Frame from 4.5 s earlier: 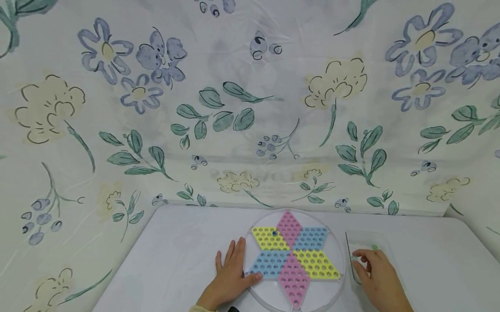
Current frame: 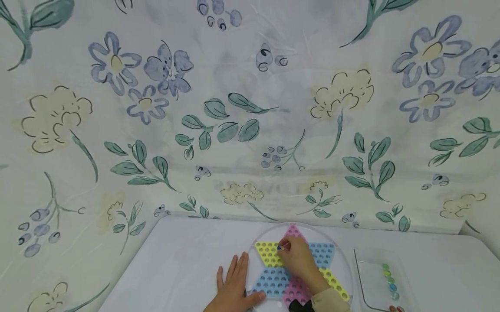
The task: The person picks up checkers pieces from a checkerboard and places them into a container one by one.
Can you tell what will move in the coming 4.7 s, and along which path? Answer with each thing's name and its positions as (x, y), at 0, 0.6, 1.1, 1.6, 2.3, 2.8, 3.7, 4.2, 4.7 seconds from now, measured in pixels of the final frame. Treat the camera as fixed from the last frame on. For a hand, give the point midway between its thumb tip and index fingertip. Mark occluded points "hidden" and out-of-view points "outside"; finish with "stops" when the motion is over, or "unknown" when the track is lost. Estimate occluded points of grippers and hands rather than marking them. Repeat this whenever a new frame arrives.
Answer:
dark blue glass marble: (280, 248) (287, 250) (292, 255) (300, 260) (316, 264) (330, 264) (354, 270) (362, 273) hidden
right hand: (265, 246) (273, 249) (278, 253) (285, 258) (301, 261) (315, 263) (339, 267) (346, 270) (347, 271)

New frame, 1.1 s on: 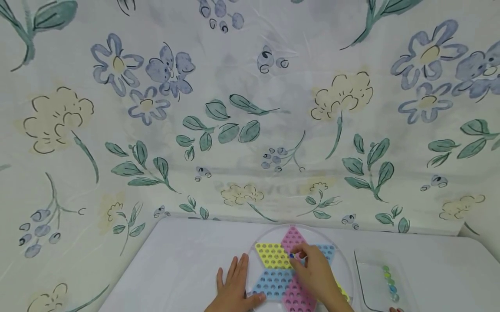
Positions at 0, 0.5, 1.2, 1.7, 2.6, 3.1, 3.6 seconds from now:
dark blue glass marble: (292, 256) (300, 261) (316, 265) (331, 265) (354, 271) (362, 274) hidden
right hand: (278, 254) (286, 259) (301, 262) (316, 264) (339, 268) (346, 271) (347, 272)

